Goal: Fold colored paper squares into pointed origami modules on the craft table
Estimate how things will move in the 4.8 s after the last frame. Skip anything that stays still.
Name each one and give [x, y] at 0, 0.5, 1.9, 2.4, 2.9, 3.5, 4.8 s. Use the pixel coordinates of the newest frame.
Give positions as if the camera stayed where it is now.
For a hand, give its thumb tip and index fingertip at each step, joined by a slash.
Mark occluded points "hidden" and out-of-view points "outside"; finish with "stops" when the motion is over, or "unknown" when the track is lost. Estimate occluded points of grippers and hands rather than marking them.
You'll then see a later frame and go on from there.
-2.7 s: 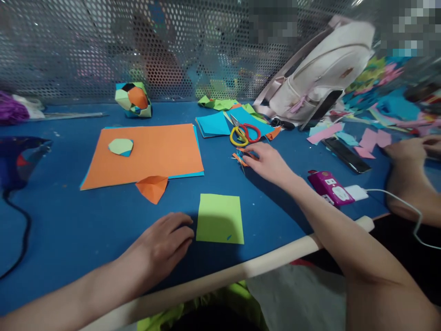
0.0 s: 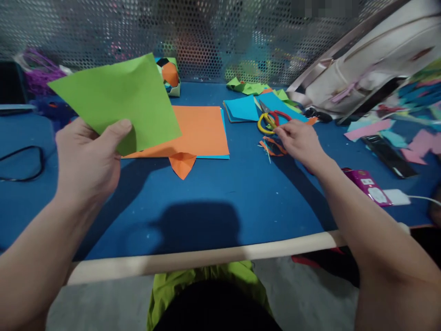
green paper square: [124, 103] [124, 103] hidden hidden [179, 205] [198, 178] [207, 187]
right hand: [278, 130]/[274, 135] [227, 164]/[224, 151] [265, 235]/[259, 203] [271, 255]/[266, 222] [266, 249]/[264, 220] [235, 184]/[218, 184] [221, 165]/[215, 177]

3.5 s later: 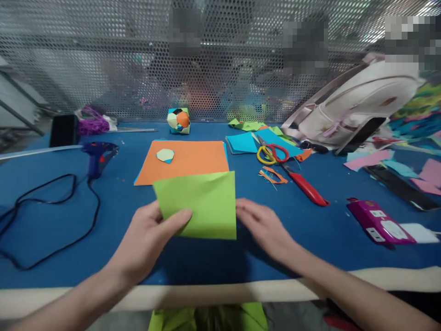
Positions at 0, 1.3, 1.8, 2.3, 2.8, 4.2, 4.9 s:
green paper square: [201, 205] [210, 214] [212, 209] [212, 214] [217, 224] [217, 234] [216, 235]
left hand: [191, 210]/[193, 198] [202, 196]/[210, 197] [202, 199]/[209, 198] [202, 200]/[208, 203] [202, 214]/[208, 207] [189, 219]/[191, 229] [189, 218]/[190, 227]
right hand: [235, 211]/[220, 211] [223, 193]/[218, 204] [222, 197]/[219, 197] [221, 202]/[221, 195] [221, 204]/[219, 205] [228, 238]/[219, 238] [229, 247]/[222, 246]

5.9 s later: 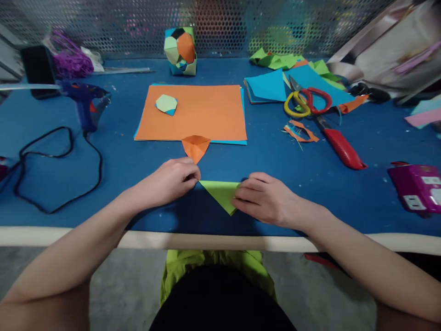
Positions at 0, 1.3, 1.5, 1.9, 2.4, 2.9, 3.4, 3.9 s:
green paper square: [227, 194] [228, 195] [228, 195] [227, 195] [227, 195] [226, 193] [236, 147] [229, 144]
left hand: [194, 177]/[195, 186] [195, 179]/[197, 186] [196, 177]/[197, 186] [199, 179]/[201, 184] [200, 178]/[203, 186] [211, 185]/[207, 186] [216, 164]/[208, 166] [219, 170]/[219, 166]
right hand: [241, 205]/[234, 204] [243, 204]/[238, 207] [241, 207]/[239, 208] [241, 209]/[236, 209] [240, 209]/[235, 210] [242, 209]/[232, 209] [239, 171]/[235, 157] [244, 153]/[244, 149]

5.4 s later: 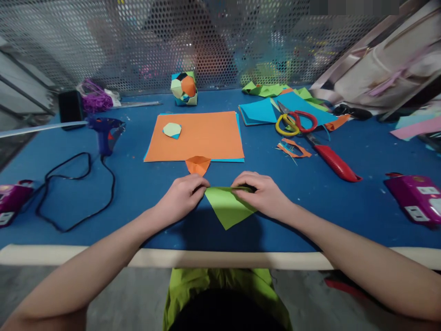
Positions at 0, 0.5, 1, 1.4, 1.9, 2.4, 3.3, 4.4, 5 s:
green paper square: [229, 204] [228, 208] [225, 211] [224, 210] stops
left hand: [205, 187]/[210, 190] [203, 189]/[205, 194] [202, 188]/[204, 193] [202, 188]/[205, 193] [202, 187]/[204, 192] [202, 187]/[204, 192] [203, 185]/[207, 189] [206, 193]/[208, 201] [225, 218]/[209, 200]
right hand: [237, 189]/[233, 191] [249, 199]/[229, 201] [228, 211]/[217, 206] [233, 216]/[221, 216] [231, 214]/[221, 215] [231, 215]/[223, 213] stops

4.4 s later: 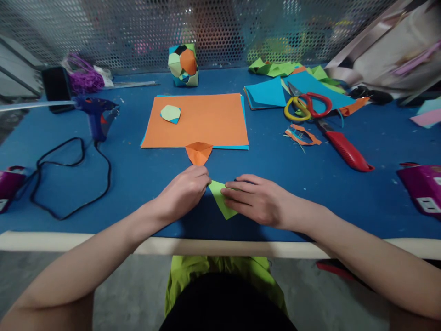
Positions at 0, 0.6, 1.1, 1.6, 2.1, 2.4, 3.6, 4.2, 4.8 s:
green paper square: [223, 200] [223, 197] [224, 197] [232, 198] [221, 197] [228, 198] [231, 198] [233, 194] [231, 198]
left hand: [207, 181]/[209, 189] [227, 207]/[210, 189] [226, 213]/[209, 190] [226, 214]/[208, 190] [222, 211]/[209, 191] [223, 213]/[208, 190] [224, 212]/[209, 189] [238, 229]/[244, 205] [227, 205]/[220, 185]
right hand: [236, 205]/[226, 203] [234, 206]/[227, 203] [236, 202]/[227, 201] [262, 197]/[248, 186] [232, 206]/[223, 195] unknown

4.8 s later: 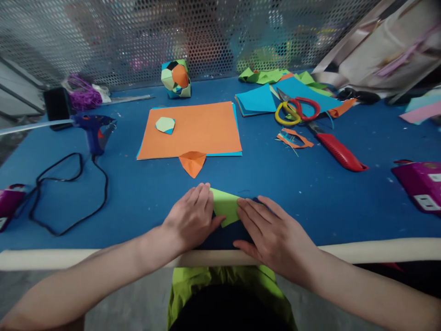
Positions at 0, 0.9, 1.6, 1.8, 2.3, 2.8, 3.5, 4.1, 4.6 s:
green paper square: [226, 206] [230, 177] [239, 197] [242, 200] [235, 195] [240, 181] [263, 175] [267, 164] [267, 167]
scissors with red and yellow handles: [293, 108] [293, 108] [293, 108] [293, 108] [293, 108] [293, 108] [293, 108] [287, 104] [299, 116]
left hand: [223, 214]/[215, 193] [218, 183]/[212, 188] [236, 199]/[224, 206] [239, 205]/[231, 208] [234, 195]/[227, 203] [245, 192]/[241, 194] [266, 161]/[255, 170] [268, 143]/[261, 147] [262, 146]/[260, 148]
right hand: [233, 237]/[236, 211] [236, 175]/[235, 165] [239, 165]/[242, 173] [239, 166]/[244, 175] [239, 181]/[246, 183] [251, 178]/[249, 173] [275, 157]/[276, 162] [287, 113]/[286, 107] unknown

